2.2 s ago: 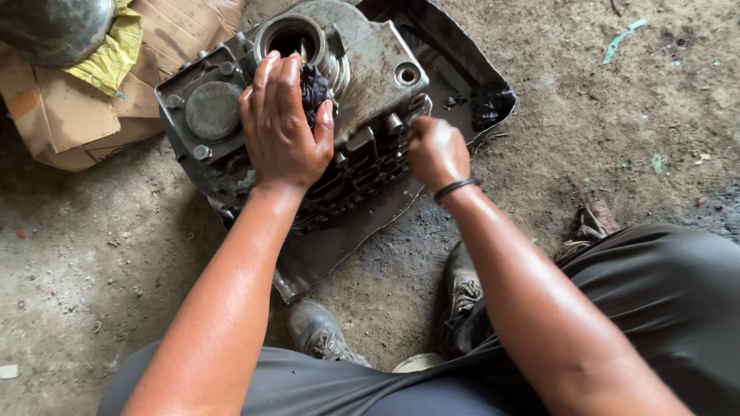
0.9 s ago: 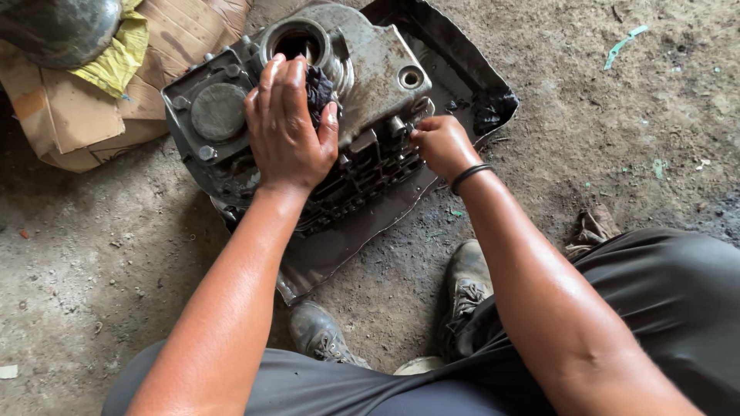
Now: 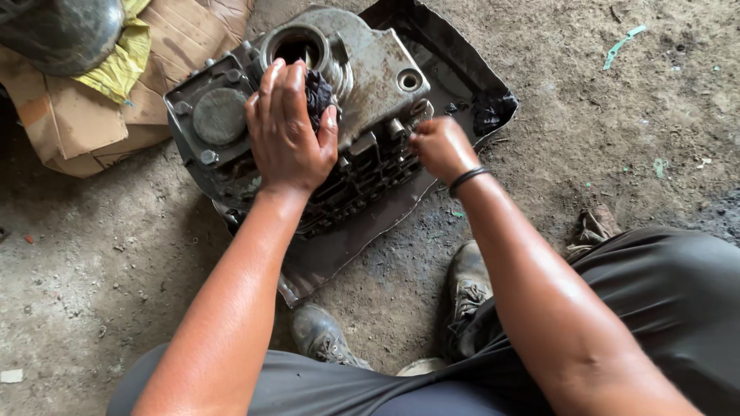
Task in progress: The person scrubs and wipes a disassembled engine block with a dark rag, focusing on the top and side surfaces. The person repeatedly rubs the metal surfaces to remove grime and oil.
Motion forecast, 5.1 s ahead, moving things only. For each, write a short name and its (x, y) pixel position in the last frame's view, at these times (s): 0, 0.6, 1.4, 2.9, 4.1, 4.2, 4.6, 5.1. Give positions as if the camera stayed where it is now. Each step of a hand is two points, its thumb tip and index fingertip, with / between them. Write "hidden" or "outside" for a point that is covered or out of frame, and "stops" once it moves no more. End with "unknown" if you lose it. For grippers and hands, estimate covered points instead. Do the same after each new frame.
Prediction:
right hand: (412, 129)/(414, 139) (413, 126)/(415, 136) (410, 124)/(413, 135) (413, 121)/(412, 134) (433, 113)/(439, 127) (432, 114)/(436, 127) (436, 117)/(432, 128) (433, 129)/(429, 133)

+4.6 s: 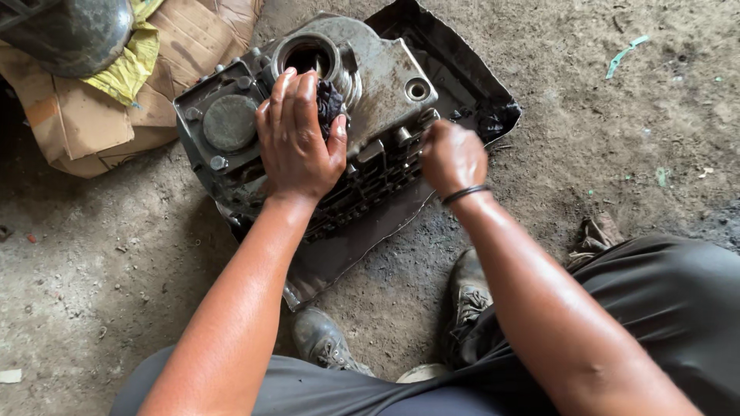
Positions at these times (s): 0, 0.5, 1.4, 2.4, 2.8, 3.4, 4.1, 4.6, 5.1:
dark oily rag: (328, 104) (330, 101) (328, 101) (329, 101) (330, 100) (329, 101) (333, 103) (323, 112) (356, 156)
flat metal scraper blade: hidden (426, 149) (409, 136) hidden hidden hidden hidden hidden (406, 177)
left hand: (343, 111)/(313, 72) (342, 112)/(313, 71) (339, 112)/(311, 71) (342, 113)/(313, 71) (341, 112)/(313, 71) (342, 111)/(313, 71) (344, 113)/(315, 72) (335, 119)/(316, 88) (382, 163)/(361, 133)
right hand: (442, 124)/(438, 135) (439, 136)/(435, 139) (418, 139)/(417, 149) (438, 127)/(434, 134) (442, 125)/(445, 137) (441, 142)/(433, 136) (441, 137)/(432, 136) (435, 137)/(430, 138) (400, 150)/(396, 159)

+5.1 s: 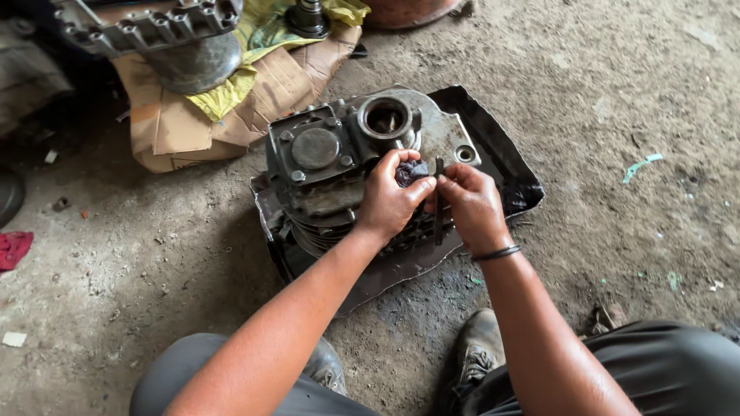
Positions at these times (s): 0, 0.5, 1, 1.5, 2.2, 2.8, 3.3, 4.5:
dark oily rag: (409, 173) (415, 197) (411, 202) (381, 238) (407, 265) (382, 279) (373, 273) (360, 277)
flat metal scraper blade: (438, 199) (438, 175) (399, 163) (377, 146) (361, 281) (357, 290) (356, 285) hidden
left hand: (426, 180)/(416, 159) (436, 204)/(428, 196) (412, 175)/(410, 189) (387, 164)/(387, 176) (345, 296)/(348, 294) (344, 298)/(351, 295) (342, 290)/(353, 285) (355, 283)/(360, 279)
right hand: (438, 178)/(433, 185) (436, 179)/(438, 181) (420, 194)/(426, 182) (387, 247)/(381, 232) (406, 278)/(411, 276) (386, 283)/(384, 279) (377, 277)/(378, 268) (366, 268)/(362, 263)

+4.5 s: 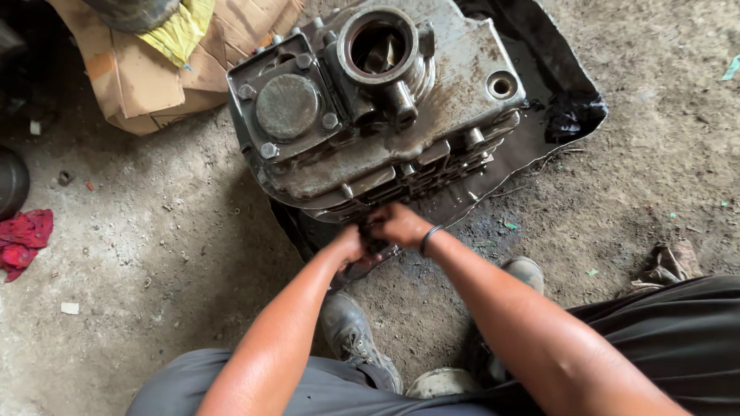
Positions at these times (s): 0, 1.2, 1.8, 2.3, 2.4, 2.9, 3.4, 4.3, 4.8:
dark oily rag: (373, 239) (432, 200) (470, 153) (466, 132) (464, 135) (471, 135) (466, 113) (427, 82) (431, 114)
flat metal scraper blade: hidden (430, 232) hidden hidden hidden outside outside outside hidden
left hand: (371, 239)/(377, 232) (430, 242)/(422, 234) (416, 100)/(417, 82) (407, 48)/(390, 31) (417, 27)/(391, 8) outside outside outside outside
right hand: (379, 229)/(375, 221) (429, 215)/(430, 212) (460, 151)/(467, 144) (463, 152)/(474, 128) (461, 149)/(476, 128) (462, 137)/(479, 128) (448, 138)/(468, 98) (434, 120)/(441, 74) (430, 112)/(433, 62)

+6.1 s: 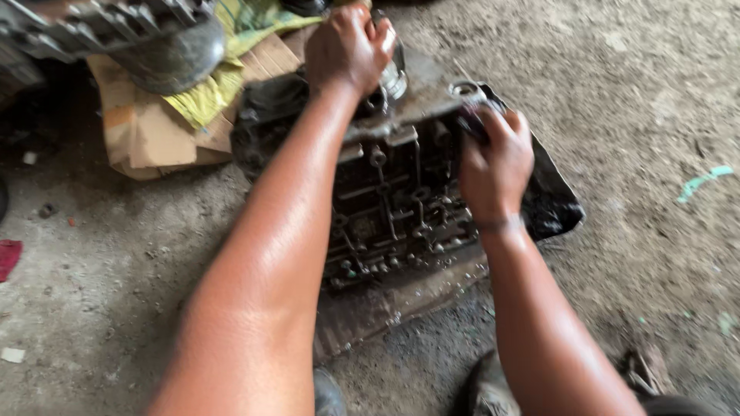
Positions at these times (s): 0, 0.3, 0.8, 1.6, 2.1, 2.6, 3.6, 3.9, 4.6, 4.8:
dark oily rag: (474, 120) (457, 120) (460, 124) (475, 130) (474, 140) (455, 152) (488, 206) (482, 237) (485, 129) (459, 127)
left hand: (387, 26)/(368, 46) (389, 28)/(371, 41) (390, 33)/(371, 50) (386, 33)/(368, 57) (383, 35)/(366, 58) (388, 37)/(372, 54) (387, 46)/(371, 70) (389, 44)/(373, 66) (382, 31)/(367, 58) (377, 27)/(362, 55)
right hand: (461, 140)/(465, 124) (444, 128)/(448, 129) (457, 140)/(457, 124) (468, 141)/(479, 137) (475, 145)/(471, 134) (470, 150)/(465, 145) (490, 218)/(488, 201) (486, 225)/(482, 218) (497, 144)/(493, 130) (465, 143)/(469, 124)

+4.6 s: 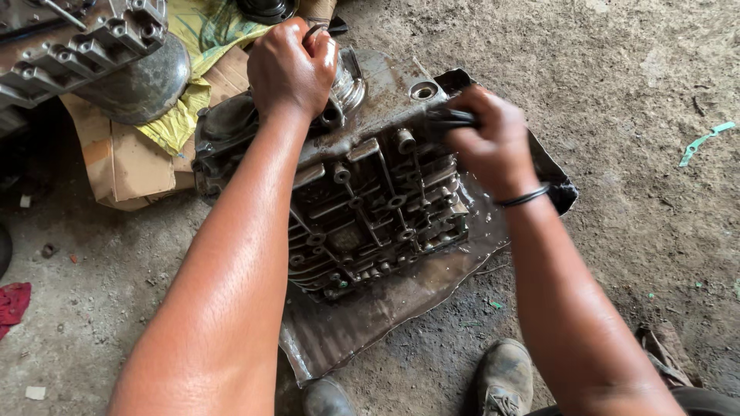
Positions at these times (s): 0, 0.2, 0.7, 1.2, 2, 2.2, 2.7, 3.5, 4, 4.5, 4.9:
dark oily rag: (449, 119) (415, 124) (405, 124) (426, 120) (430, 125) (423, 114) (440, 122) (437, 128) (452, 142) (461, 104) (456, 114)
right hand: (463, 133)/(458, 119) (424, 140)/(424, 119) (414, 136)/(425, 122) (424, 130)/(442, 115) (418, 127)/(431, 106) (414, 122)/(427, 99) (425, 133)/(431, 101) (425, 133)/(435, 103) (457, 131)/(446, 112) (453, 109)/(444, 116) (448, 122)/(453, 117)

